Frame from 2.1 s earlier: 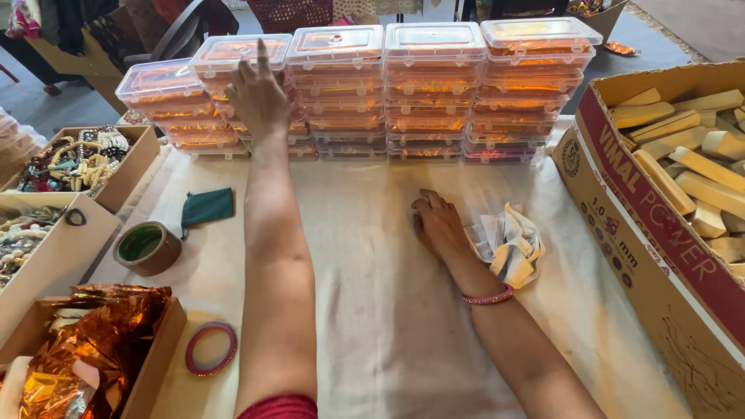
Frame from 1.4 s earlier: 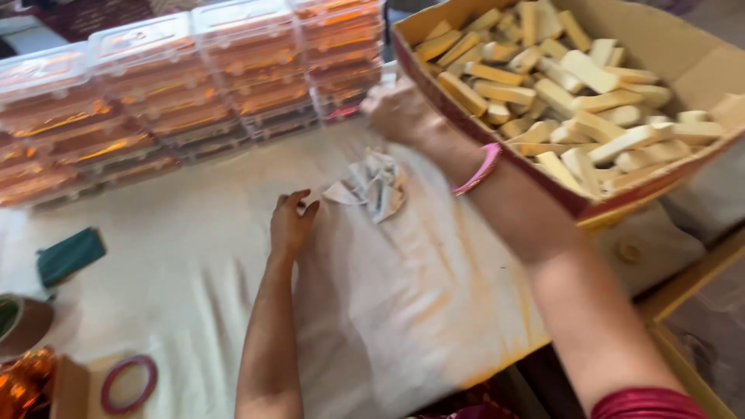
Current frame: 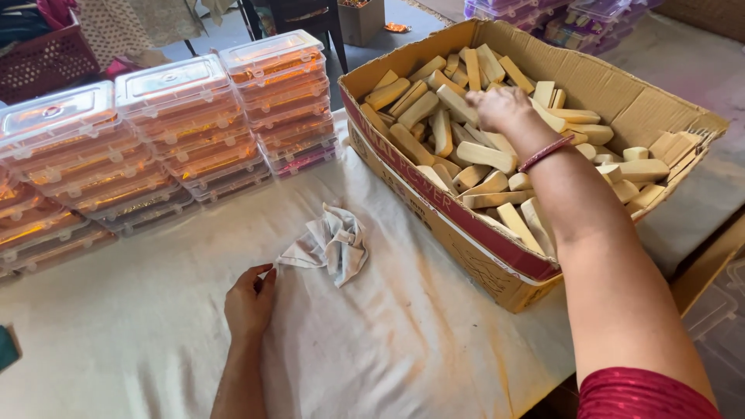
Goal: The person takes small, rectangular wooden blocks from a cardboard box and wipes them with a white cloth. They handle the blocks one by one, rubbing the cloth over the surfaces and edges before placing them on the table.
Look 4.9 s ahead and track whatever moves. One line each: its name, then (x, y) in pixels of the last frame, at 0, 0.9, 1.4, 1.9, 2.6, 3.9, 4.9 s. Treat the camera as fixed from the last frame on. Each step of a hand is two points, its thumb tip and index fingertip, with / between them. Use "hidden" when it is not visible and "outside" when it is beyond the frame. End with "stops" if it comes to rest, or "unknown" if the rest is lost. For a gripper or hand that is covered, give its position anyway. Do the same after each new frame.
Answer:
white cloth: (331, 244) (331, 244) (331, 244) (331, 244) (331, 244) (181, 351) (186, 372)
rectangular wooden block: hidden hidden hidden hidden (245, 259) (250, 334) (245, 334)
left hand: (272, 272)/(268, 266) (274, 270)/(270, 264) (277, 271)/(275, 265) (273, 264)/(271, 260) (205, 288)/(180, 275) (199, 317)/(247, 284) (190, 326)/(250, 290)
right hand: (479, 116)/(461, 107) (437, 142)/(429, 139) (405, 119)/(403, 104) (426, 145)/(444, 133) (267, 315)/(262, 299) (243, 349)/(230, 328) (243, 356)/(234, 342)

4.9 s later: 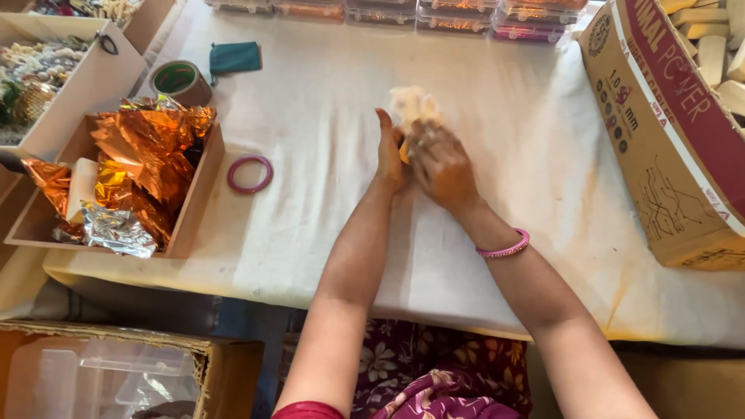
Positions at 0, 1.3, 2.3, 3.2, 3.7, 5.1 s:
white cloth: (413, 108) (443, 64) (441, 79) (403, 109) (439, 94) (434, 97)
rectangular wooden block: (405, 149) (422, 142) (421, 135) (400, 146) (414, 141) (421, 133)
left hand: (378, 114)/(425, 118) (410, 104)/(430, 101) (398, 97)/(430, 95) (395, 102)/(417, 96) (411, 105)/(411, 91) (414, 96)/(434, 90)
right hand: (418, 149)/(417, 134) (430, 139)/(426, 112) (430, 132)/(426, 109) (417, 155)/(406, 139) (426, 141)/(427, 122) (442, 133)/(440, 128)

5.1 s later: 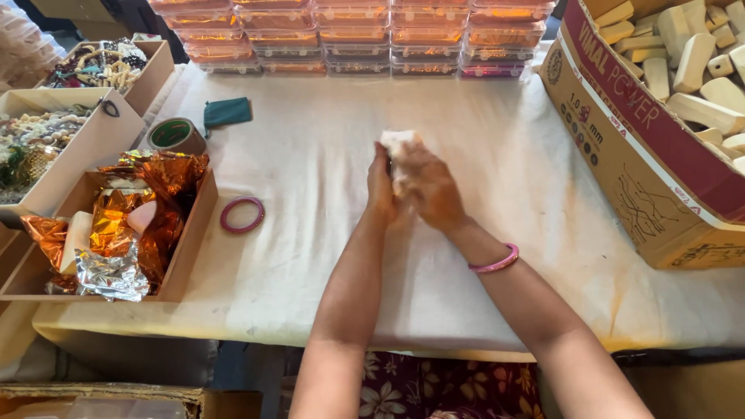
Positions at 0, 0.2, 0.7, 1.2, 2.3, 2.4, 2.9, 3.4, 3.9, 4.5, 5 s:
white cloth: (399, 147) (425, 132) (468, 134) (398, 135) (419, 186) (407, 193) (421, 147) (382, 146) (417, 191) (390, 193) (435, 153)
rectangular wooden block: (396, 177) (411, 186) (354, 165) (354, 165) (354, 165) (354, 165) (354, 165) (354, 165) (354, 165) (371, 157) (420, 191)
rectangular wooden block: hidden hidden (415, 160) (395, 182) (406, 153) (387, 154) (411, 191) (381, 176) (403, 153) (388, 162) (388, 162)
left hand: (386, 145)/(405, 137) (403, 153)/(421, 150) (425, 181)/(443, 161) (387, 149)/(398, 138) (404, 156)/(402, 146) (382, 151)/(385, 146) (406, 153)/(421, 150) (376, 151)/(383, 136) (404, 155)/(396, 140) (373, 168)/(363, 150) (420, 164)/(431, 162)
right hand: (415, 175)/(412, 171) (417, 165)/(419, 141) (469, 144)/(468, 131) (402, 181)/(396, 154) (411, 172)/(407, 162) (392, 185)/(391, 170) (414, 170)/(421, 139) (385, 198)/(381, 160) (415, 161)/(402, 163) (398, 200)/(387, 176) (421, 166)/(432, 141)

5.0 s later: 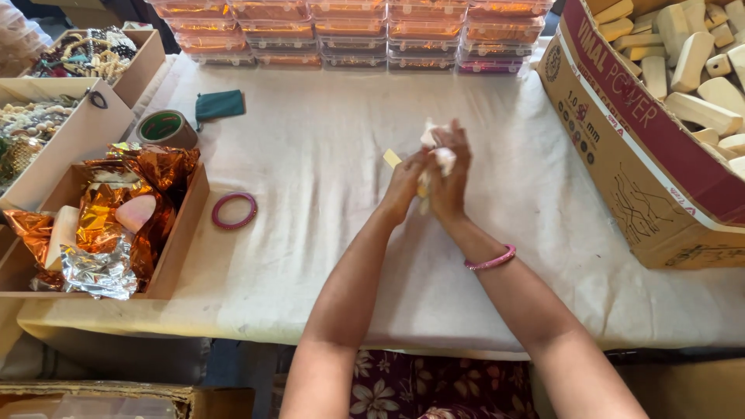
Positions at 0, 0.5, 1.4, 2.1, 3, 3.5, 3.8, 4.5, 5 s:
white cloth: (439, 145) (426, 137) (384, 144) (414, 133) (444, 143) (427, 128) (389, 153) (373, 196) (365, 180)
rectangular wooden block: (423, 184) (416, 177) hidden (402, 175) (426, 181) stops
rectangular wooden block: (393, 159) (393, 159) hidden hidden (395, 154) (418, 164) (388, 150) (381, 152) (382, 148)
left hand: (423, 157)/(434, 154) (414, 151)/(417, 137) (372, 145)/(390, 136) (383, 143)/(404, 141) (394, 165)/(384, 147) (415, 154)/(412, 147) (362, 138)/(389, 128) (339, 144)/(377, 133) (339, 144)/(379, 129)
right hand: (425, 158)/(436, 132) (441, 149)/(455, 128) (392, 187)/(385, 158) (411, 162)/(409, 145) (447, 149)/(449, 144) (432, 152)/(434, 121) (403, 176)/(390, 156) (390, 197)/(381, 190) (377, 196)/(367, 169)

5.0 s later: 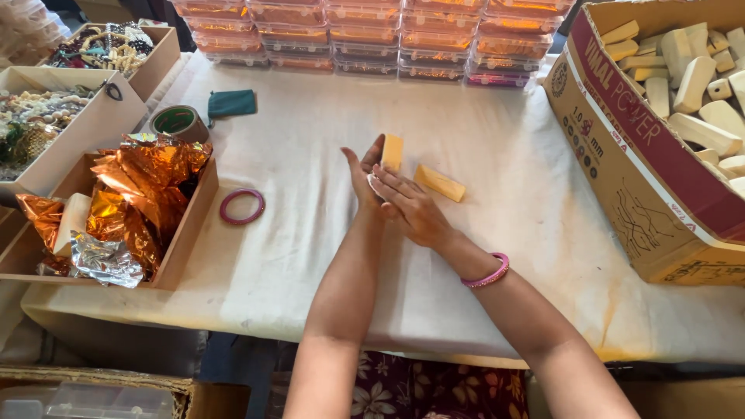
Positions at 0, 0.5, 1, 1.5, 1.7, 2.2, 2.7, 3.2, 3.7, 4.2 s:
white cloth: (375, 184) (432, 166) (412, 160) (413, 164) (390, 173) (408, 164) (408, 165) (403, 165) (418, 145) (436, 144)
rectangular wooden block: (392, 154) (421, 166) (407, 188) (405, 193) (393, 178) (401, 192) (397, 188) (396, 186) (404, 182) (422, 175)
left hand: (348, 149)/(387, 136) (420, 155)/(421, 139) (386, 151)/(415, 148) (403, 171)/(409, 151) (386, 165)/(388, 144) (385, 156)/(405, 147) (364, 151)/(405, 145) (365, 153)/(405, 144) (373, 150)/(413, 141) (425, 161)/(426, 145)
right hand: (386, 200)/(377, 173) (427, 170)/(433, 156) (423, 181)/(418, 169) (423, 181)/(420, 161) (411, 188)/(396, 181) (415, 181)/(412, 170) (412, 190)/(402, 175) (411, 186)/(402, 163) (415, 177)/(407, 149) (442, 155)/(443, 136)

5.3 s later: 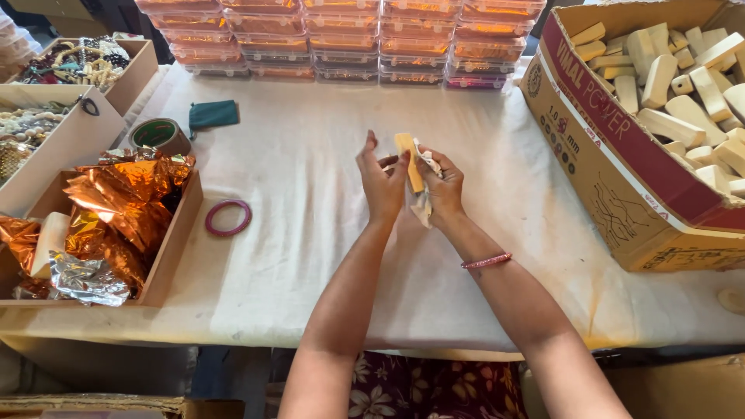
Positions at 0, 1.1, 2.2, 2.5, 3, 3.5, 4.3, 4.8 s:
white cloth: (425, 186) (426, 137) (378, 161) (410, 143) (393, 159) (393, 162) (402, 160) (412, 157)
rectangular wooden block: (410, 162) hidden (391, 150) (400, 183) (383, 190) (379, 189) (388, 192) (391, 193)
left hand: (403, 154)/(381, 132) (413, 166)/(413, 141) (360, 151)/(380, 141) (391, 163)/(396, 143) (352, 158)/(388, 151) (342, 160)/(382, 154) (360, 161)/(393, 155) (362, 159)/(401, 157)
right hand: (418, 162)/(418, 150) (420, 165)/(428, 137) (389, 192)/(378, 168) (415, 172)/(411, 145) (396, 189)/(386, 164) (394, 193)/(385, 171) (398, 195)/(393, 171) (401, 193)/(402, 161)

